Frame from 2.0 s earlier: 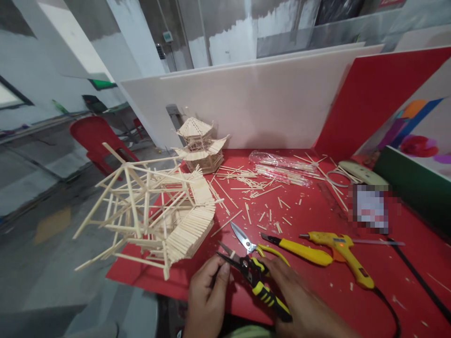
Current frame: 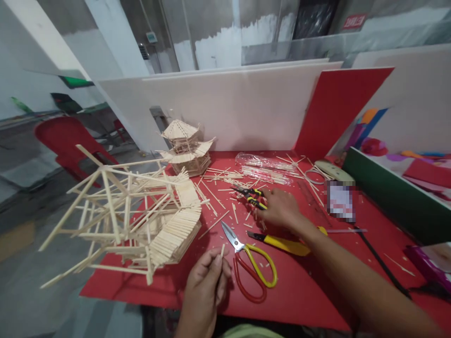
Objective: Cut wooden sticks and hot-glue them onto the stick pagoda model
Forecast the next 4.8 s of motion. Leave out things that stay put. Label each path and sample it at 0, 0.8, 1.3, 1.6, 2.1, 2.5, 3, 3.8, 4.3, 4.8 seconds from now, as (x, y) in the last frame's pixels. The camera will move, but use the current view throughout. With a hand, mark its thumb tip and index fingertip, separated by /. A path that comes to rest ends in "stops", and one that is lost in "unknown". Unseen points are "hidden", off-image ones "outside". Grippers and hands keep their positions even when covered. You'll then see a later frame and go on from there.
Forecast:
yellow utility knife: (280, 243) (275, 248) (250, 272) (249, 273) (252, 282) (273, 272) (249, 288) (249, 292) (288, 255) (304, 263)
short wooden stick: (223, 251) (223, 253) (227, 256) (226, 260) (228, 267) (219, 293) (223, 276) (222, 281) (221, 263) (229, 266)
left hand: (225, 254)/(226, 254) (226, 254)/(229, 254) (229, 257)/(233, 258) (228, 262)/(230, 261) (229, 272)/(232, 274) (221, 296)/(224, 308) (224, 281)/(226, 276) (225, 288)/(225, 288) (225, 267)/(227, 268) (232, 272)/(232, 270)
right hand: (256, 210)/(263, 199) (280, 250)/(275, 247) (254, 278)/(245, 253) (255, 283)/(244, 257) (255, 295)/(245, 267) (278, 289)/(273, 263) (255, 298)/(242, 275) (256, 298)/(243, 276) (282, 257)/(282, 246) (237, 256)/(243, 274)

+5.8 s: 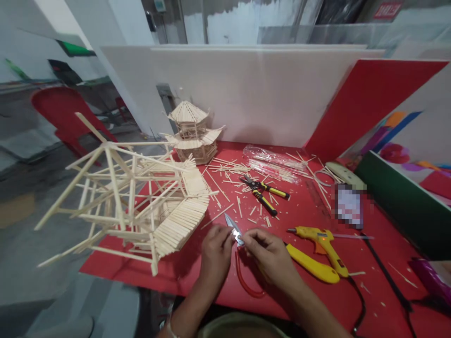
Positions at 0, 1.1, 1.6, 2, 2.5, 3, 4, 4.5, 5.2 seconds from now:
yellow hot glue gun: (322, 240) hidden hidden hidden (198, 232) (199, 227) (182, 228) (180, 230) (185, 230)
short wooden stick: (233, 232) (221, 264) (177, 289) (164, 284) (165, 271) stops
left hand: (232, 236)/(238, 232) (225, 265)/(222, 261) (182, 299)/(180, 288) (164, 295)/(173, 286) (163, 279)/(175, 274) (163, 275)/(171, 273) stops

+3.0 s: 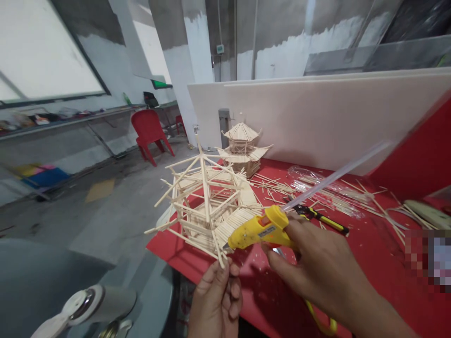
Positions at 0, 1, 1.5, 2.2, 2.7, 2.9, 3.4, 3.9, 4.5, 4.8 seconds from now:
yellow hot glue gun: (268, 231) (256, 226) (257, 228) (262, 229) (259, 229) (258, 229) (261, 230) (275, 226) (352, 271) (313, 273)
right hand: (277, 243)/(279, 233) (275, 236)/(270, 228) (278, 235)/(276, 235) (280, 237)/(281, 238) (278, 237)/(278, 240) (279, 237)/(278, 240) (280, 238)/(281, 241) (281, 239)/(286, 234) (355, 280)/(343, 277) (322, 273)/(318, 268)

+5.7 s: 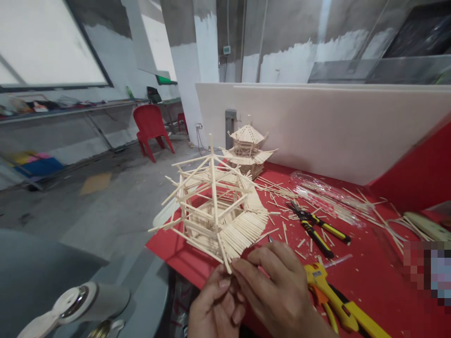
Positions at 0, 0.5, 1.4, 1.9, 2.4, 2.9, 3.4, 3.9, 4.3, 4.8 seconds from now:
left hand: (230, 280)/(232, 275) (228, 276)/(231, 271) (229, 267)/(232, 264) (228, 266)/(233, 270) (230, 266)/(233, 270) (231, 265)/(236, 266) (229, 263)/(239, 268) (232, 264)/(240, 267) (231, 262)/(239, 266) (231, 264)/(239, 272)

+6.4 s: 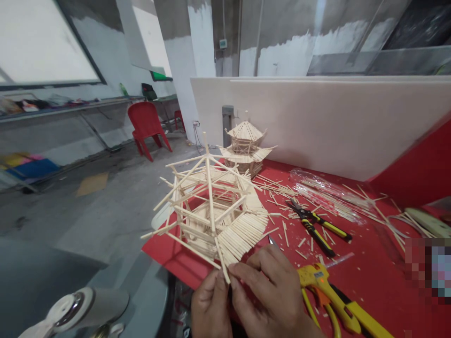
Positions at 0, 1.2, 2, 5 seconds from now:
left hand: (232, 273)/(239, 276) (229, 275)/(235, 281) (225, 274)/(230, 286) (185, 274)/(186, 265)
right hand: (241, 276)/(232, 271) (242, 275)/(235, 273) (238, 276)/(228, 269) (224, 294)/(223, 301)

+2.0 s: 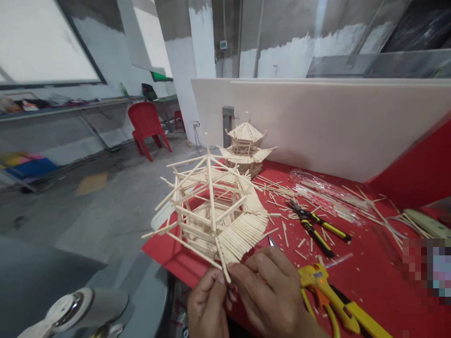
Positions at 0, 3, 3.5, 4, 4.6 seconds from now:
yellow hot glue gun: (316, 280) (316, 280) (316, 280) (316, 280) (323, 274)
left hand: (225, 274)/(230, 285) (186, 274)/(186, 265) unknown
right hand: (238, 275)/(229, 268) (224, 294)/(224, 300) (300, 277)/(295, 274) (382, 330)/(362, 296) (329, 292)/(325, 284)

